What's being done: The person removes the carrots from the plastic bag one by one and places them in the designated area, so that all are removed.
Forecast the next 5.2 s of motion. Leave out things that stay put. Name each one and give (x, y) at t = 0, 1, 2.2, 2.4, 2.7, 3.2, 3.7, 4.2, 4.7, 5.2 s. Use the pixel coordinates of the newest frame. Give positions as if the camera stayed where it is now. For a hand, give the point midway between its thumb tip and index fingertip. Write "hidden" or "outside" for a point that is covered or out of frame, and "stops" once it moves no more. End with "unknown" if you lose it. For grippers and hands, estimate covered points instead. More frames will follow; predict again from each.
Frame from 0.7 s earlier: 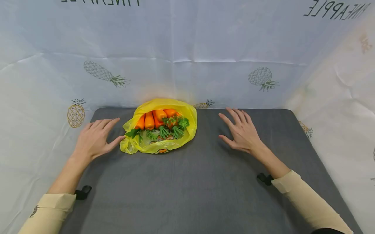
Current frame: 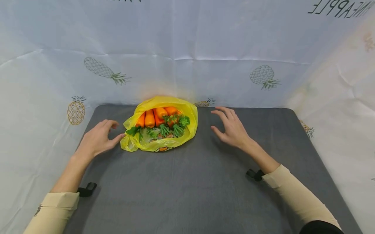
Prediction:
orange carrot with feathery leaves: (171, 110) (171, 110) (171, 110) (171, 110) (170, 109) (171, 109) (175, 111) (183, 113) (194, 112) (213, 108)
left hand: (119, 132) (125, 143) stops
right hand: (212, 120) (191, 114) (170, 107) (169, 108) (168, 109) (171, 109) (179, 110) (188, 113) (202, 114) (221, 109)

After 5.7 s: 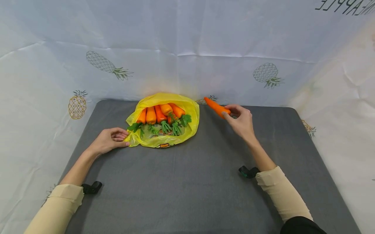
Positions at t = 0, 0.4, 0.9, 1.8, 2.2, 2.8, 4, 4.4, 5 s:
orange carrot with feathery leaves: (218, 109) (216, 112) (213, 114) (206, 115) stops
right hand: (224, 110) (222, 112) (218, 115) (210, 119) (208, 117) (200, 113) (164, 109) (163, 109) (166, 110)

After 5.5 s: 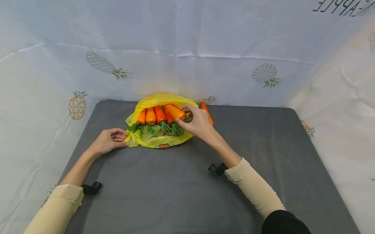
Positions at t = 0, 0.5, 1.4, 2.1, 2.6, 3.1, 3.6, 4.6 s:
light orange carrot with feathery leaves: (175, 112) (194, 108) (220, 110) (218, 113) stops
right hand: (177, 115) (198, 113) (224, 112) (223, 117) (221, 120) (222, 121) (222, 117) (200, 111)

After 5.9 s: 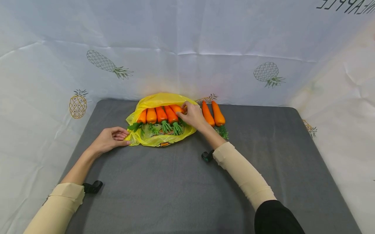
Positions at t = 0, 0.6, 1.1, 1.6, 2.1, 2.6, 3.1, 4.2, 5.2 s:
orange carrot with broad leaves: (177, 109) (178, 110) (178, 110) (179, 114) (187, 111) (213, 103) (228, 107) (228, 113) (228, 113)
right hand: (178, 110) (179, 111) (182, 112) (186, 118) (196, 117) (221, 111) (236, 112) (234, 118) (237, 115)

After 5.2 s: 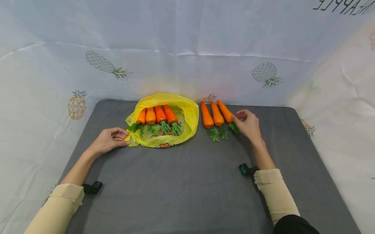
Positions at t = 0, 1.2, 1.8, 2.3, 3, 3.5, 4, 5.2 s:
dark orange carrot with green stalks: (171, 114) (171, 114) (171, 114) (171, 114) (170, 115) (171, 115) (174, 116) (205, 115)
right hand: (235, 115) (211, 109) (191, 111) (175, 114) (170, 119) (171, 119) (175, 121) (211, 122)

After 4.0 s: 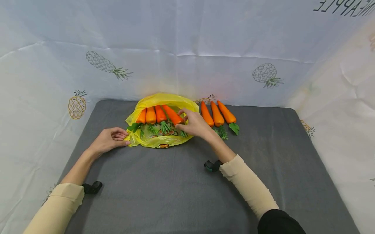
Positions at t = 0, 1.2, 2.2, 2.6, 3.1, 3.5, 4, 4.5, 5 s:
dark orange carrot with green stalks: (174, 116) (205, 115) (241, 114) (238, 116) (235, 118) (234, 117) (233, 116) (233, 116) hidden
right hand: (175, 121) (212, 122) (247, 119) (244, 120) (239, 123) (238, 122) (242, 120) (233, 116) (219, 112)

